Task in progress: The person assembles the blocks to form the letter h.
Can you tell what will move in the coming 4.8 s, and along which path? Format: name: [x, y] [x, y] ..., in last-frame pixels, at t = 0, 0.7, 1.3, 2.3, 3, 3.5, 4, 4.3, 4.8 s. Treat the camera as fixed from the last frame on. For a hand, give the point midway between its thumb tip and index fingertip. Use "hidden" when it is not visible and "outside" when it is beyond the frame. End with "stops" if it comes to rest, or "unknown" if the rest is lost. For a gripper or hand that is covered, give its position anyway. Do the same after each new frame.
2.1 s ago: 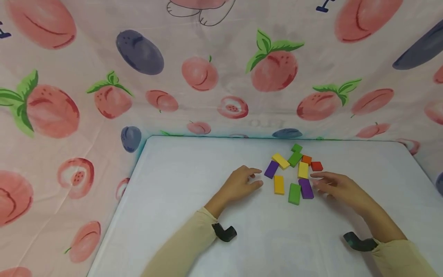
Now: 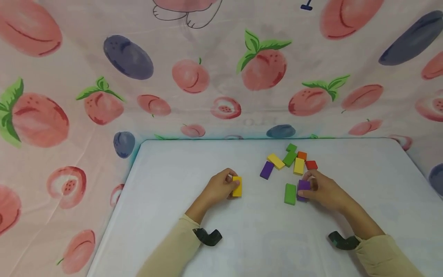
golden yellow rectangular block: [237, 186] [223, 208] [230, 220] stops
purple rectangular block: [303, 190] [255, 178] [237, 192] [233, 194] stops
left hand: [240, 179] [227, 201] [232, 212] [232, 209] [231, 199] stops
right hand: [300, 186] [257, 173] [239, 187] [234, 188] [237, 191] [235, 193] stops

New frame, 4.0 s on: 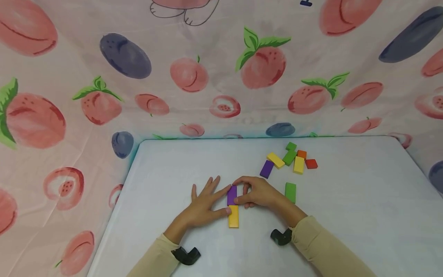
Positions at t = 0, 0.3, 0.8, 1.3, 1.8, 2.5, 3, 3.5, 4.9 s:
right hand: [235, 194] [234, 196] [235, 196] [235, 196] [235, 196] [235, 196] [238, 193] [263, 186] [292, 189]

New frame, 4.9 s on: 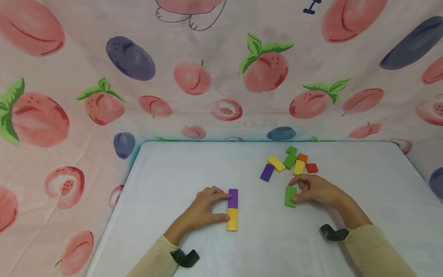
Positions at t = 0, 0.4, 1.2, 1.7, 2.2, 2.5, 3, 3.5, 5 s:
green rectangular block: [291, 196] [290, 196] [289, 196] [287, 193] [287, 193] [287, 193] [288, 193] [276, 191] [235, 176]
right hand: [292, 192] [291, 193] [291, 194] [288, 190] [287, 191] [287, 191] [287, 191] [276, 186] [236, 171]

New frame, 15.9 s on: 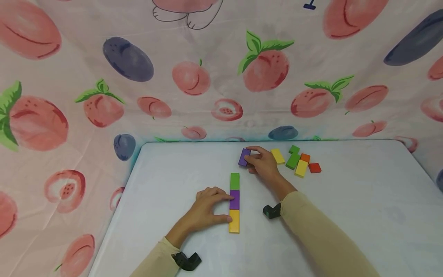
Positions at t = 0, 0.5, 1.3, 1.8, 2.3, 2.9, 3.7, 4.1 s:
dark purple rectangular block: [244, 158] [240, 158] [238, 161] [237, 164] stops
right hand: [246, 153] [242, 153] [239, 157] [239, 159] [238, 162] stops

